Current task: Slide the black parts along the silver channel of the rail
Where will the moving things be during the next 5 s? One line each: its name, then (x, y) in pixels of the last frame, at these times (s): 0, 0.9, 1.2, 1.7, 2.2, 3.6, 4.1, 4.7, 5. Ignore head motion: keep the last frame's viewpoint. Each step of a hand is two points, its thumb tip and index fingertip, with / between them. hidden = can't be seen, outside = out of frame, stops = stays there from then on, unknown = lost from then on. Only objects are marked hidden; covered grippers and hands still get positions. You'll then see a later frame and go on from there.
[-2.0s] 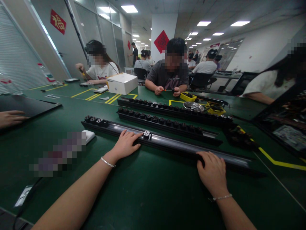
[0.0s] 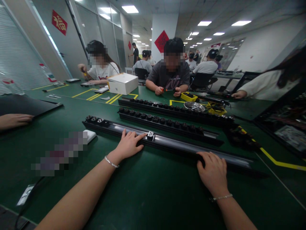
small black socket module: (151, 136) (153, 137) (155, 137) (156, 137) (156, 137) (156, 137) (155, 137) (160, 138) (160, 139)
left hand: (142, 146)/(146, 134) (145, 148)/(149, 135) (146, 148)/(150, 136) (147, 150)/(151, 135) (150, 152)/(151, 137) (152, 150)/(152, 137) (154, 148)/(152, 136) (154, 149)/(154, 138) (153, 149)/(154, 138)

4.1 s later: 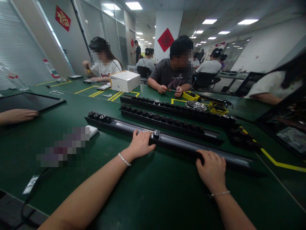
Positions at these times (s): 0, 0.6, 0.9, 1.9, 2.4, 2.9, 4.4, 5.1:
small black socket module: (156, 135) (161, 136) (161, 136) (164, 137) (166, 138) (167, 138) (170, 138) (173, 139)
left hand: (154, 145)/(153, 134) (154, 146)/(155, 135) (154, 146)/(156, 135) (157, 147)/(159, 138) (157, 147)/(160, 139) (157, 147)/(161, 139) stops
right hand: (200, 158)/(198, 152) (200, 159)/(197, 152) (200, 159)/(197, 152) (199, 158)/(197, 152) (200, 158)/(197, 152) (200, 159)/(197, 152) (178, 153)/(173, 144) (179, 152)/(175, 144)

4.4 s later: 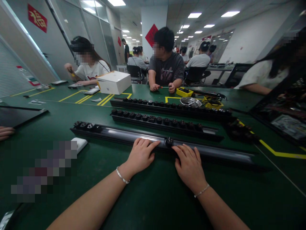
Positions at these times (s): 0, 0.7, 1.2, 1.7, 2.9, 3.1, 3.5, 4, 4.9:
small black socket module: (169, 142) (171, 142) (175, 143) (177, 143) (179, 144) (180, 144) (180, 144) (181, 144) (186, 145)
right hand: (179, 157)/(172, 148) (180, 157)/(175, 148) (182, 156)/(177, 148) (184, 157)/(179, 148) (189, 156)/(182, 149) (189, 156)/(182, 149) (189, 156)/(182, 148) (190, 156)/(184, 149) (181, 146)/(185, 140)

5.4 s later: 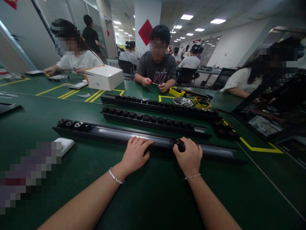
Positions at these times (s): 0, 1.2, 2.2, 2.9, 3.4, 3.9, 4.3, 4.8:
small black socket module: (180, 144) (185, 144) (188, 144) (189, 144) (190, 144) (190, 144) (193, 144) (193, 144)
right hand: (177, 145)/(180, 140) (180, 145)/(183, 140) (182, 145)/(187, 140) (185, 145)/(189, 139) (186, 145)/(190, 139) (186, 145)/(190, 139) (189, 145)/(191, 139) (190, 145)/(193, 139)

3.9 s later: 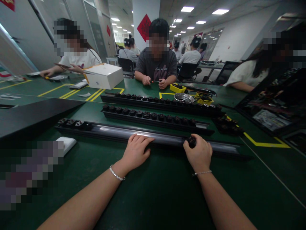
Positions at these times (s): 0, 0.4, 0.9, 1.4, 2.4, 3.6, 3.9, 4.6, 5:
small black socket module: (192, 141) (194, 141) (195, 141) (197, 141) (199, 141) (204, 141) (206, 141) (208, 141) (209, 142)
right hand: (187, 141)/(191, 135) (190, 142)/(193, 136) (191, 142)/(195, 135) (194, 142)/(197, 134) (195, 142)/(198, 134) (200, 143)/(205, 134) (200, 143)/(208, 133) (202, 143)/(210, 133) (204, 143)/(212, 133)

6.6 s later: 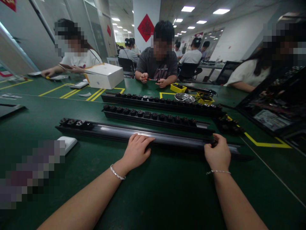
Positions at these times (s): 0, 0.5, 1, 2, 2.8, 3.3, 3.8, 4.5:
small black socket module: (214, 142) (217, 142) (218, 143) (222, 143) (227, 145) (229, 145) (232, 146) (236, 147)
right hand: (209, 143)/(214, 134) (212, 144)/(216, 134) (213, 144)/(217, 135) (216, 145)/(222, 136) (220, 146)/(227, 137) (223, 146)/(229, 138) unknown

